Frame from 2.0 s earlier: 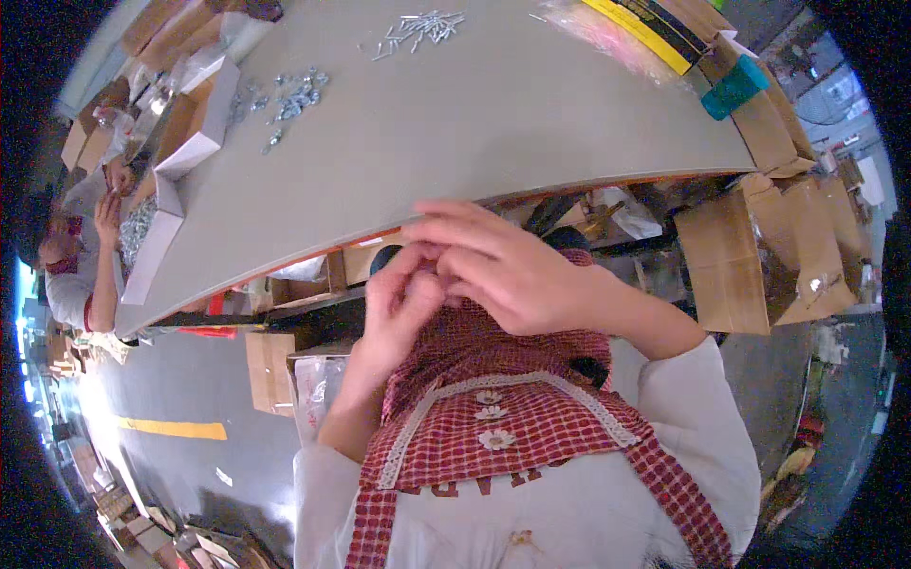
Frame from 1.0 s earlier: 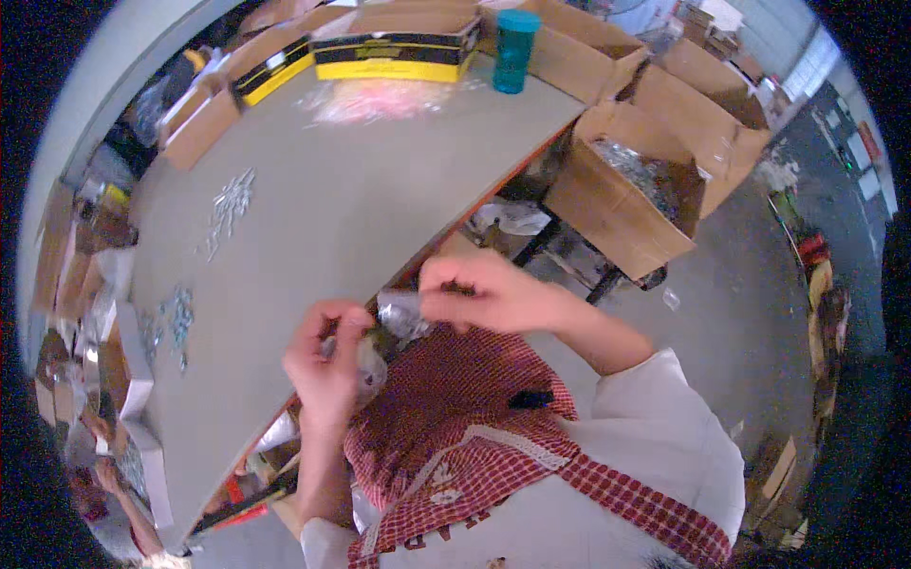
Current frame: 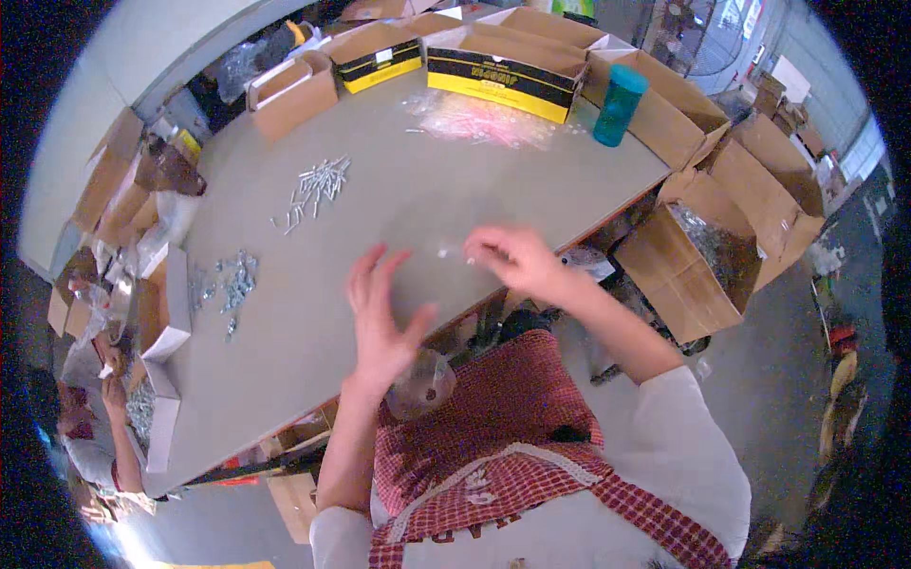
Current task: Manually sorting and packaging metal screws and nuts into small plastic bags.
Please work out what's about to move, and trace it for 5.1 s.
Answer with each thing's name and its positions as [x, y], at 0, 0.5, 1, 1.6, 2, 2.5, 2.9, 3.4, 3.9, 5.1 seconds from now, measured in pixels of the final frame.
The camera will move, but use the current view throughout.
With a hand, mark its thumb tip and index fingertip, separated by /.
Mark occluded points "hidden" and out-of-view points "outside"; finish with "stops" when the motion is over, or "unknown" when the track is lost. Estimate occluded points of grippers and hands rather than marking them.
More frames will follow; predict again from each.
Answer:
small clear zip bag: [451, 255] [424, 340] [414, 362] [425, 368] [416, 358] [411, 358] [412, 360] [424, 360] [405, 366] hidden
left hand: [408, 280]/[400, 268] [408, 341]/[402, 333] [408, 359]/[395, 356] [424, 358]/[431, 360] [409, 351]/[412, 352] [409, 354]/[409, 353] [412, 359]/[409, 354] [418, 365]/[413, 359] [398, 371]/[386, 373] [350, 321]/[338, 316]
right hand: [475, 257]/[471, 249] [439, 335]/[435, 329] [422, 366]/[434, 350] [429, 378]/[446, 368] [425, 364]/[425, 341] [428, 362]/[420, 348] [430, 370]/[420, 350] [438, 357]/[437, 345] [430, 363]/[420, 348] [372, 345]/[349, 334]

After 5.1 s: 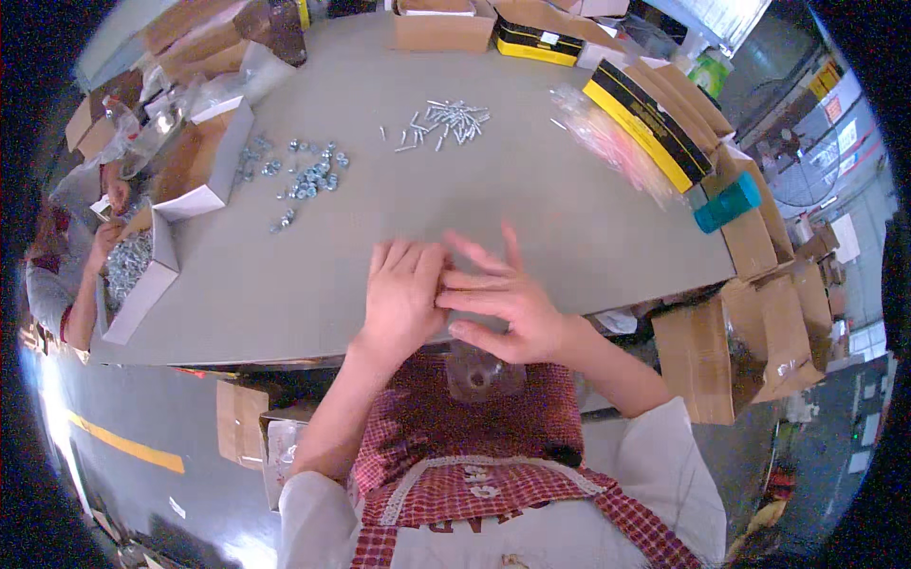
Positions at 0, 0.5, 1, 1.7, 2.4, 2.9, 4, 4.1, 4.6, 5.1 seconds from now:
small clear zip bag: hidden [410, 258] [411, 412] hidden hidden hidden hidden hidden hidden hidden
clear plastic funnel: [484, 373] [484, 373] [484, 373] [491, 356] [497, 358] [502, 354] [500, 353] [494, 353] [492, 353] [483, 365]
bunch of silver screws: hidden [465, 141] [494, 218] [504, 295] [512, 360] hidden hidden hidden hidden hidden
bunch of metal nuts: hidden hidden hidden hidden hidden hidden [433, 239] [459, 241] [501, 366] hidden
left hand: [446, 277]/[443, 268] [422, 257]/[414, 253] [445, 411]/[433, 408] [510, 391]/[496, 363] [517, 371]/[500, 357] [520, 372]/[507, 359] [522, 370]/[501, 364] [520, 371]/[499, 366] [515, 365]/[494, 348] [496, 363]/[484, 349]
right hand: [467, 313]/[447, 292] [458, 165]/[474, 126] [483, 260]/[495, 195] [483, 290]/[484, 238] [463, 153]/[468, 133] [481, 328]/[463, 314] [442, 287]/[433, 240] [489, 235]/[465, 220] [497, 317]/[493, 369] [522, 358]/[520, 374]

